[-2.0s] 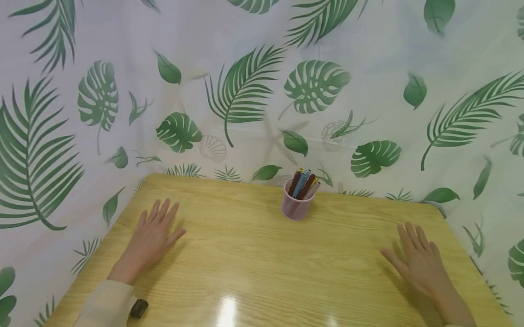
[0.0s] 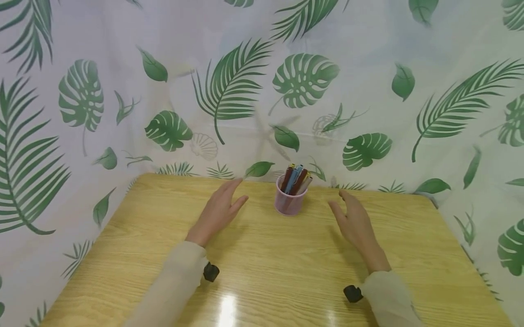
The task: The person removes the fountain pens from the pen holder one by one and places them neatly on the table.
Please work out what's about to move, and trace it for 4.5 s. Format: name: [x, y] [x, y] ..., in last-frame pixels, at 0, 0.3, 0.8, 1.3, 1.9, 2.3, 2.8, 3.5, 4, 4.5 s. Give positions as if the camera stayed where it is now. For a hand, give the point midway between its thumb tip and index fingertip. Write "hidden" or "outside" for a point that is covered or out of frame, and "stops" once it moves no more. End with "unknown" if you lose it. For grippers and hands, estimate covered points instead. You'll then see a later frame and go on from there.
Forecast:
pink plastic pen holder: [290, 199] [290, 199] [290, 199] [289, 199] [289, 200] [286, 206] [283, 211] [273, 224] [266, 235] [258, 251]
gray fountain pen: [302, 189] [302, 189] [302, 189] [302, 189] [302, 189] [300, 193] [296, 199] [287, 211] [280, 222] [272, 236]
left hand: [255, 185] [264, 182] [277, 179] [285, 179] [286, 179] [287, 184] [284, 189] [275, 201] [268, 212] [261, 226]
right hand: [337, 193] [327, 189] [315, 184] [308, 183] [307, 182] [305, 188] [302, 194] [292, 203] [285, 211] [277, 224]

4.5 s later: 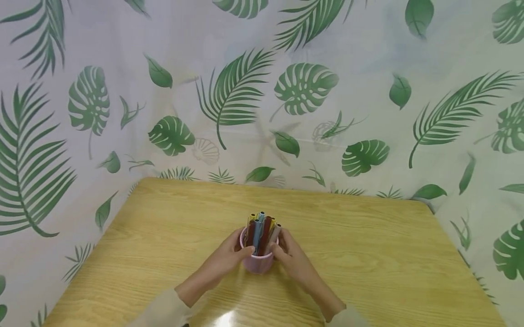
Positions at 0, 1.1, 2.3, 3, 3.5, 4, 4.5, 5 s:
pink plastic pen holder: [259, 254] [252, 266] stops
gray fountain pen: [273, 240] [266, 248] [272, 243] [276, 239] [282, 236] [299, 226] [317, 225] [326, 230]
left hand: [261, 230] [254, 238] stops
right hand: [277, 228] [270, 239] [282, 225] [290, 220] [299, 216] [315, 208] [332, 205] [339, 207]

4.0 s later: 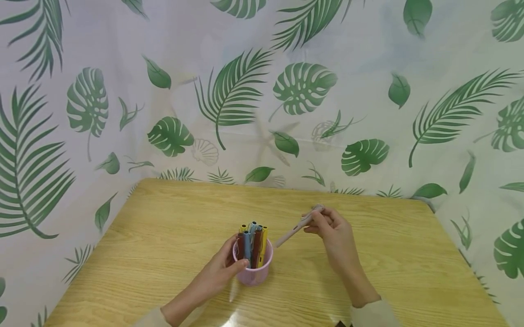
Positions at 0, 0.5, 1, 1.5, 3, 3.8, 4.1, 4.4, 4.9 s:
gray fountain pen: [299, 226] [317, 225] [326, 230] [325, 233] [295, 252] [287, 259] [287, 263] [288, 266] [286, 269]
right hand: [315, 208] [331, 205] [338, 206] [335, 209] [305, 224] [296, 228] [295, 232] [295, 235] [294, 237]

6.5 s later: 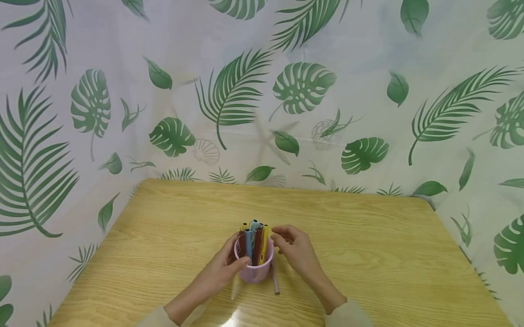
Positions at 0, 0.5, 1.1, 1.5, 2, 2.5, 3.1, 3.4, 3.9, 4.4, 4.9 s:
yellow fountain pen: [264, 244] [264, 246] [265, 244] [273, 236] [285, 230] [309, 220] [336, 218] [342, 221] [341, 225] [333, 234] [327, 238]
right hand: [279, 227] [270, 227] [272, 227] [284, 220] [302, 214] [323, 205] [348, 202] [354, 204] [351, 208] [343, 214] [336, 219]

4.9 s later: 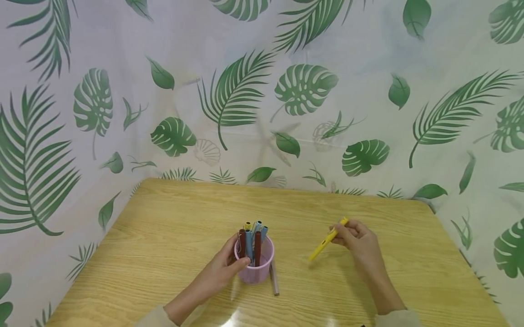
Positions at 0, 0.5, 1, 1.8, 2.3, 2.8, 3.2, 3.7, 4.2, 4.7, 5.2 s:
yellow fountain pen: [327, 240] [321, 245] [312, 250] [300, 257] [294, 260] [292, 263] [288, 264] [287, 265] [284, 267] [280, 267] [280, 267]
right hand: [337, 220] [329, 223] [321, 227] [308, 232] [304, 234] [300, 235] [296, 236] [294, 238] [293, 240] [293, 239] [288, 234]

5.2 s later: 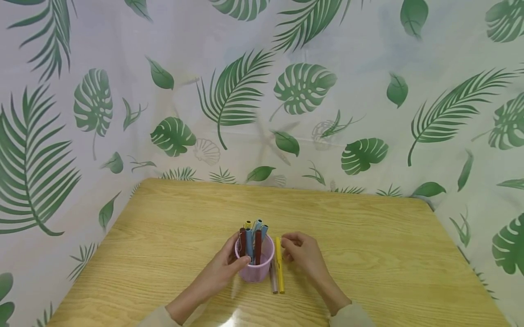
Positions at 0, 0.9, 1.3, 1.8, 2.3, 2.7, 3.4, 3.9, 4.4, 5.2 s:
blue fountain pen: [264, 239] [263, 239] [263, 239] [269, 235] [283, 231] [295, 226] [332, 228] [337, 232] [334, 237] [326, 244]
right hand: [288, 233] [269, 226] [268, 228] [278, 219] [297, 213] [312, 209] [343, 204] [346, 208] [342, 212] [333, 218]

